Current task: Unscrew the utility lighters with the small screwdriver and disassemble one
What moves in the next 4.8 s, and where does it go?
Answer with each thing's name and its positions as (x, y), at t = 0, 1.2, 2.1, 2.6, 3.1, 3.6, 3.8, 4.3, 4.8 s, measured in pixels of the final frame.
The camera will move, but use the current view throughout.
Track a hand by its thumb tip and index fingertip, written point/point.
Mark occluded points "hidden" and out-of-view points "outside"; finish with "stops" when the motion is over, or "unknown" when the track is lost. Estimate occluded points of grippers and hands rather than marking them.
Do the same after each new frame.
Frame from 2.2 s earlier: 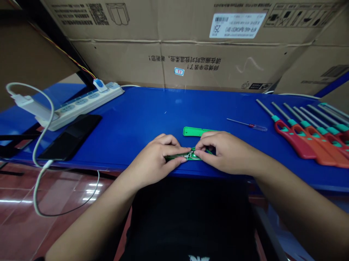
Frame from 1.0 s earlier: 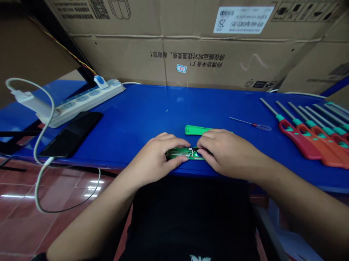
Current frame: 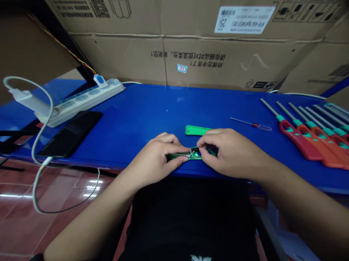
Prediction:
left hand: (188, 159)/(195, 152) (188, 159)/(195, 151) (187, 158)/(186, 142) (187, 159)/(187, 146) (186, 159)/(189, 146) (187, 159)/(189, 151) (187, 159)/(189, 149) (188, 160)/(188, 154) (183, 158)/(189, 153)

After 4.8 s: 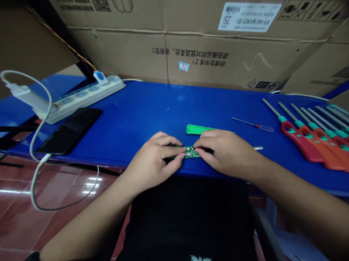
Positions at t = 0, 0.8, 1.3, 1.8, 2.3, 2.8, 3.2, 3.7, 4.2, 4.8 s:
right hand: (197, 148)/(194, 150) (197, 148)/(188, 146) (197, 150)/(192, 153) (201, 151)/(198, 156) (202, 149)/(196, 150) (203, 151)/(202, 151) (202, 149)/(199, 151) (201, 149)/(198, 150) (205, 151)/(196, 149) (199, 150)/(192, 151)

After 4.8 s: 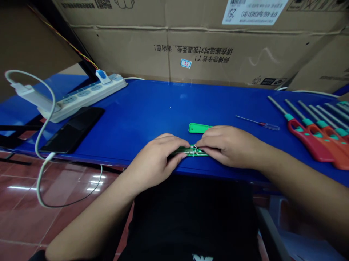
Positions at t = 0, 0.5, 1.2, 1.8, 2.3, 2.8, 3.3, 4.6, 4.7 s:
right hand: (202, 149)/(195, 150) (200, 147)/(194, 150) (199, 150)/(207, 157) (208, 159)/(198, 155) (208, 157)/(201, 153) (208, 150)/(203, 153) (209, 153)/(200, 152) (200, 150)/(200, 153) (200, 149)/(199, 154)

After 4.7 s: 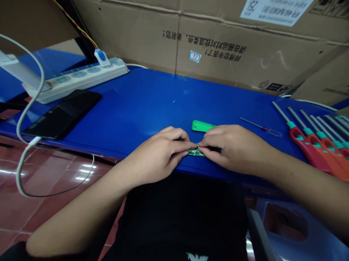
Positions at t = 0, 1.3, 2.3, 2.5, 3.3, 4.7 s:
green utility lighter body with metal nozzle: (196, 152) (202, 150) (204, 150) (205, 151) (208, 152) (210, 154)
left hand: (187, 152)/(200, 148) (185, 152)/(202, 149) (186, 152)/(201, 149) (187, 155)/(202, 152) (198, 157)/(207, 156) (203, 158)/(206, 159)
right hand: (202, 148)/(200, 153) (212, 159)/(206, 157) (214, 158)/(214, 151) (224, 160)/(220, 154) (222, 158)/(218, 160) (223, 163)/(215, 162)

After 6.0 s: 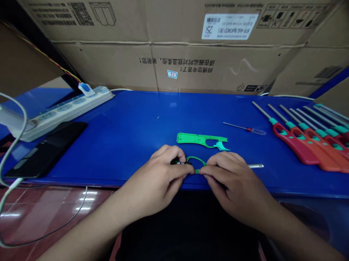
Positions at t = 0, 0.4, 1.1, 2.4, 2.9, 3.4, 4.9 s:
green utility lighter body with metal nozzle: (196, 167) (196, 167) (198, 168) (197, 170) (197, 171) (191, 173) (191, 172)
small teal lighter trigger: (221, 146) (221, 146) (221, 146) (214, 151) (212, 158) (192, 168) (192, 167)
left hand: (183, 173)/(197, 173) (183, 174)/(197, 173) (182, 174)/(190, 175) (182, 175)/(186, 177) (183, 175)/(186, 176) (184, 175)/(188, 177) (184, 175)/(192, 176)
right hand: (208, 174)/(199, 175) (208, 173)/(201, 174) (223, 156)/(218, 154) (214, 152)/(216, 154) (217, 159)/(219, 160) (202, 172)/(201, 175) (200, 172)/(202, 173)

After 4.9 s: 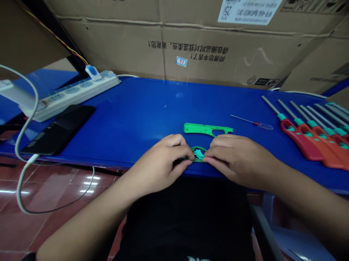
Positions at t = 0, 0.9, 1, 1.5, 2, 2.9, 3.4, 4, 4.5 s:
green utility lighter body with metal nozzle: (198, 158) (198, 157) (198, 157) (196, 157) (198, 155) (201, 155) (197, 157) (191, 156) (189, 157)
green lighter casing half: hidden hidden hidden hidden hidden (207, 122) (187, 146) (186, 150) (185, 151)
left hand: (190, 161)/(197, 162) (188, 162)/(195, 165) (189, 161)/(196, 165) (189, 161)/(195, 165) (190, 160)/(197, 161) (178, 143)/(182, 127) (179, 158)/(186, 139) (178, 161)/(182, 143) (178, 162)/(183, 142)
right hand: (206, 159)/(206, 161) (212, 162)/(209, 165) (213, 164)/(208, 165) (207, 159)/(208, 168) (203, 154)/(202, 159) (220, 129)/(214, 131) (205, 140)/(196, 134) (195, 160)/(191, 148) (196, 160)/(192, 147)

